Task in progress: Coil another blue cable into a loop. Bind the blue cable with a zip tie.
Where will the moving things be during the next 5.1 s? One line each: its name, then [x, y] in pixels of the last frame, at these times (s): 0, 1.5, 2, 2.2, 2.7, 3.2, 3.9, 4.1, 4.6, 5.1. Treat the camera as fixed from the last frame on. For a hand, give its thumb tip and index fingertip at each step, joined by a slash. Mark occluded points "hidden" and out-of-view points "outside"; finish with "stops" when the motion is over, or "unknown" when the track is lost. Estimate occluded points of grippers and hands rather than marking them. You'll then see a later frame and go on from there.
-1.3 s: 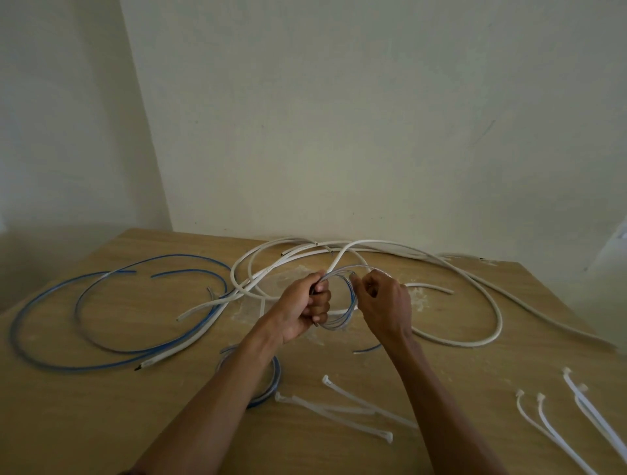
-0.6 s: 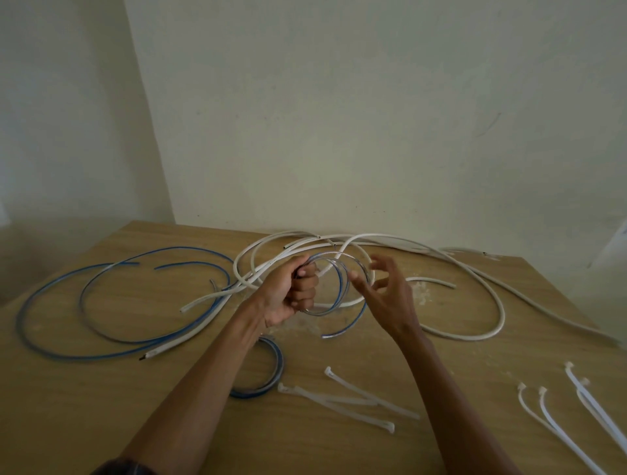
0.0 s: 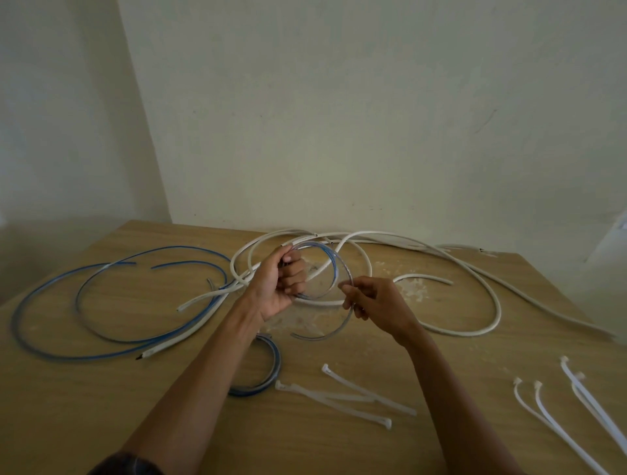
blue cable: [318, 279] [339, 309] [338, 308] [338, 305] [331, 320] [327, 310] [297, 309] [295, 303] [285, 293] [269, 286]
white zip tie: [368, 393] [368, 393] [368, 393] [368, 393] [368, 393] [368, 393] [331, 351] [318, 289] [309, 269] [286, 279]
left hand: [294, 249]/[289, 264] [334, 268]/[341, 282] [332, 271]/[339, 280] [335, 267]/[349, 281] [329, 279]/[337, 285] [312, 278]/[307, 297] [277, 283]/[280, 301] [272, 285]/[276, 300] [258, 277]/[263, 292] [245, 281]/[246, 291]
right hand: [345, 287]/[340, 288] [345, 268]/[343, 272] [347, 272]/[343, 268] [356, 269]/[353, 268] [344, 279]/[336, 304] [351, 272]/[335, 300] [326, 303]/[327, 299] [335, 290]/[341, 287] [325, 296]/[333, 297] [309, 315]/[311, 299]

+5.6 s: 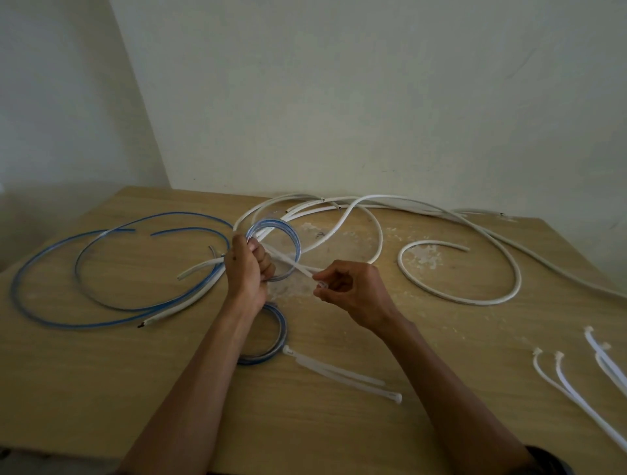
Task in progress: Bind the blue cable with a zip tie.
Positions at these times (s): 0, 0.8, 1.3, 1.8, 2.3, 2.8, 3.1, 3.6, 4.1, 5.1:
blue cable: [274, 251] [311, 276] [319, 282] [323, 282] [323, 279] [325, 286] [329, 290] [325, 294] [312, 281] [334, 308]
white zip tie: [285, 259] [296, 241] [312, 244] [338, 261] [336, 261] [332, 261] [332, 262] [324, 268] [314, 257] [334, 277]
left hand: [247, 239]/[252, 251] [295, 244]/[305, 247] [313, 248]/[322, 235] [334, 254]/[333, 253] [333, 257]/[335, 254] [333, 256]/[338, 256] [314, 249]/[329, 254] [314, 251]/[326, 265] [309, 239]/[314, 254] [337, 260]/[341, 280]
right hand: [317, 293]/[316, 279] [319, 274]/[321, 265] [335, 253]/[334, 241] [346, 247]/[352, 234] [340, 252]/[342, 241] [338, 250]/[332, 249] [339, 251]/[339, 248] [328, 259]/[327, 252] [359, 248]/[353, 246] [337, 257]/[334, 262]

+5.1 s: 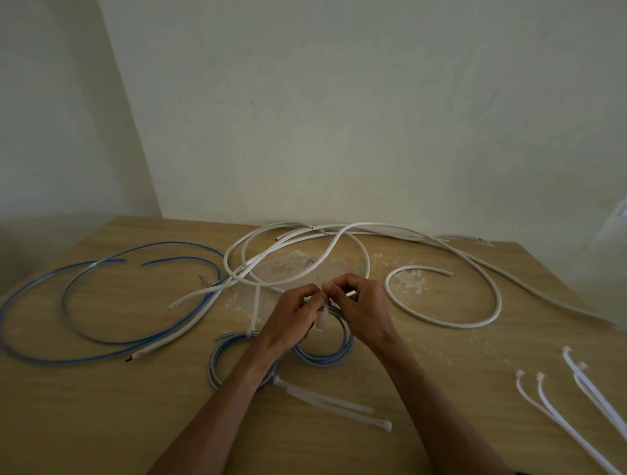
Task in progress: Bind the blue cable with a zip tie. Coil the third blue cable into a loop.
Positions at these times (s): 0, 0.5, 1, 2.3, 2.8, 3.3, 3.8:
blue cable: [322, 336] [328, 340] [324, 334] [299, 328] [232, 351] [246, 355] [246, 355]
white zip tie: [322, 306] [342, 288] [333, 280] [290, 275] [230, 307] [316, 365] [316, 365]
blue cable: [142, 292] [142, 292] [142, 292] [142, 292] [142, 292] [139, 293] [131, 257]
left hand: [325, 288]/[330, 308] [331, 298]/[332, 316] [327, 290]/[327, 311] [302, 283]/[301, 296] [236, 303]/[232, 313] [176, 315]/[167, 319] [111, 257]/[109, 261]
right hand: [326, 285]/[322, 290] [355, 262]/[351, 269] [335, 279]/[333, 283] [320, 301]/[317, 300] [252, 327]/[257, 323] [256, 304]/[258, 319] [259, 292]/[256, 301]

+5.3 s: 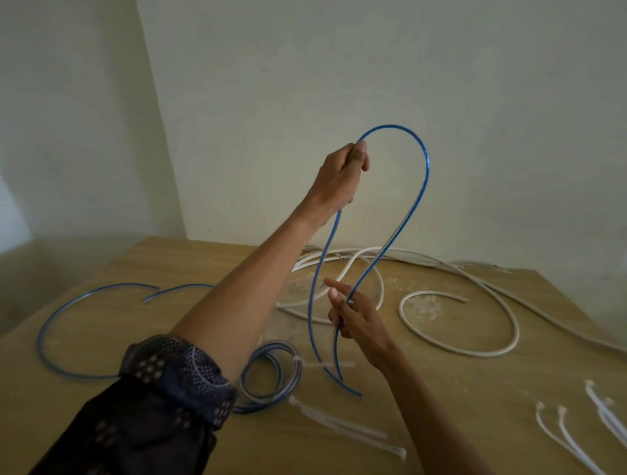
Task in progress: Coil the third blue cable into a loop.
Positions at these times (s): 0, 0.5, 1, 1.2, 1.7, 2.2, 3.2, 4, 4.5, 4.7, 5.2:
blue cable: [372, 235] [368, 238] [340, 263] [349, 266] [381, 260] [344, 285] [306, 269] [314, 264] [339, 269] [326, 261] [318, 267]
left hand: [358, 145]/[360, 173] [338, 160]/[344, 170] [308, 268]/[296, 243] [335, 311]/[341, 301] [371, 338]/[370, 314] [332, 303]/[340, 293] [275, 223]/[281, 227] [262, 226]/[276, 240] [286, 247]/[304, 249] [274, 244]/[281, 245] [258, 241]/[267, 245]
right hand: [330, 290]/[324, 279] [341, 294]/[339, 307] [351, 301]/[347, 315] [356, 295]/[351, 309] [359, 293]/[362, 307] [420, 276]/[392, 285] [347, 307]/[338, 309] [373, 290]/[363, 288] [372, 299]/[366, 292] [379, 299]/[375, 283] [392, 305]/[385, 290]

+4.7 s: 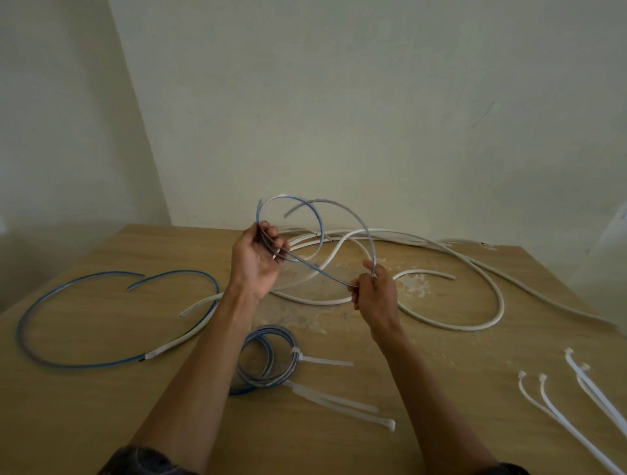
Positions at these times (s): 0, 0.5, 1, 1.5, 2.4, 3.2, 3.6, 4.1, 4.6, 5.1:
blue cable: [313, 241] [305, 248] [321, 269] [321, 280] [302, 266] [288, 268] [300, 270] [316, 274] [318, 281] [316, 286]
left hand: [260, 226]/[268, 227] [243, 223]/[253, 227] [261, 247]/[261, 262] [260, 250]/[269, 269] [270, 256]/[277, 271] [253, 259]/[258, 280] [253, 261]/[268, 283] [288, 262]/[293, 278] [289, 261]/[293, 282] [289, 264]/[286, 285]
right hand: [368, 279]/[364, 263] [381, 284]/[373, 269] [395, 271]/[387, 268] [390, 245]/[374, 239] [296, 297]/[307, 292] [319, 267]/[316, 300] [337, 273]/[337, 264] [346, 271]/[340, 245] [340, 266]/[337, 252] [347, 259]/[348, 250]

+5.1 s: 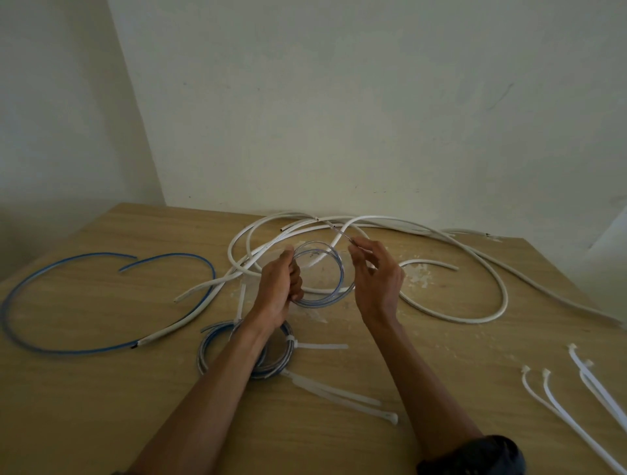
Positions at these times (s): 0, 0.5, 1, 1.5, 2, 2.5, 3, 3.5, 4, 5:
blue cable: [319, 274] [320, 284] [319, 290] [317, 287] [316, 290] [308, 270] [317, 272] [307, 262] [320, 274] [317, 279]
left hand: [290, 250]/[288, 273] [298, 251]/[299, 275] [297, 252]/[308, 275] [295, 252]/[298, 276] [297, 257]/[294, 278] [271, 251]/[274, 264] [286, 251]/[295, 264] [261, 251]/[274, 250] [289, 247]/[294, 270] [283, 252]/[285, 272]
right hand: [352, 247]/[354, 238] [334, 262]/[332, 254] [334, 262]/[329, 258] [330, 262]/[325, 253] [330, 266]/[318, 257] [371, 250]/[370, 244] [339, 265]/[343, 251] [359, 256]/[348, 252] [331, 260]/[340, 257] [371, 243]/[359, 235]

